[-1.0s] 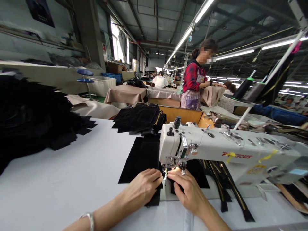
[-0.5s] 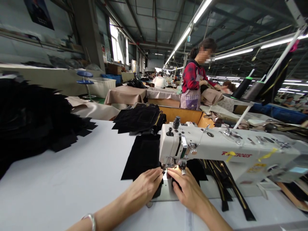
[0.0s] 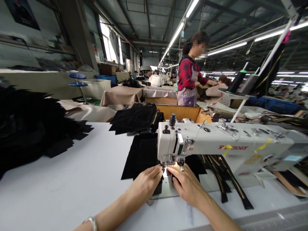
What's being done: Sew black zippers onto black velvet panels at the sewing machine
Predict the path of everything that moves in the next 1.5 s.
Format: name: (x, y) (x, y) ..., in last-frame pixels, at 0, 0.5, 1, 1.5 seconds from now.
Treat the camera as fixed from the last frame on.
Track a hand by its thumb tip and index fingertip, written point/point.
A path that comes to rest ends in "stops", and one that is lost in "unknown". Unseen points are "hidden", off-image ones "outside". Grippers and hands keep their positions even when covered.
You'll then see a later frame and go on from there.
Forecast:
black velvet panel with sewn-in zipper: (154, 160) (155, 160) (151, 157) (147, 162)
left hand: (161, 180)/(169, 176) (160, 178)/(165, 178) (150, 175)/(153, 170) (147, 177)/(151, 178)
right hand: (176, 177)/(165, 169) (183, 168)/(176, 169) (172, 175)/(168, 167) (175, 172)/(170, 167)

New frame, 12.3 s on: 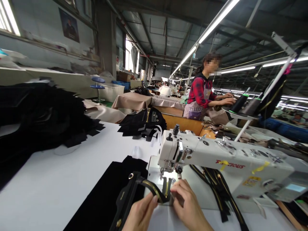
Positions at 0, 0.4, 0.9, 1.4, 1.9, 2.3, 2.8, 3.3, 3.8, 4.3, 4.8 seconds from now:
black zipper with gold teeth: (158, 192) (160, 197) (169, 215) (168, 213) (165, 212) (162, 207) (161, 205) (161, 205) stops
black velvet panel with leather trim: (111, 198) (111, 198) (111, 198) (111, 198) (112, 193) (133, 196) (134, 194) (133, 193) (133, 192) (134, 192) (135, 191)
left hand: (158, 199)/(161, 209) (160, 201)/(167, 199) unknown
right hand: (179, 199)/(173, 199) (168, 203)/(168, 200) (176, 206)/(181, 208) (175, 201)/(167, 198) (171, 202)/(161, 192) (169, 208)/(160, 191) (169, 208)/(160, 190) (169, 208)/(160, 189) (170, 207)/(161, 189) (170, 205)/(162, 187) (169, 202)/(163, 184)

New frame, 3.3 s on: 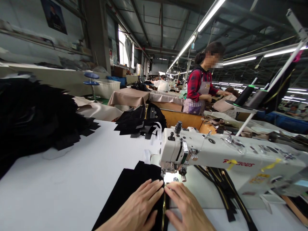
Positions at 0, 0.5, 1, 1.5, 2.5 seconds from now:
left hand: (149, 209)/(166, 190) (148, 209)/(167, 190) (150, 207)/(167, 188) (153, 204)/(169, 184) (153, 203)/(171, 185)
right hand: (173, 212)/(163, 192) (174, 210)/(163, 191) (173, 208)/(164, 189) (173, 204)/(165, 186) (173, 203)/(165, 185)

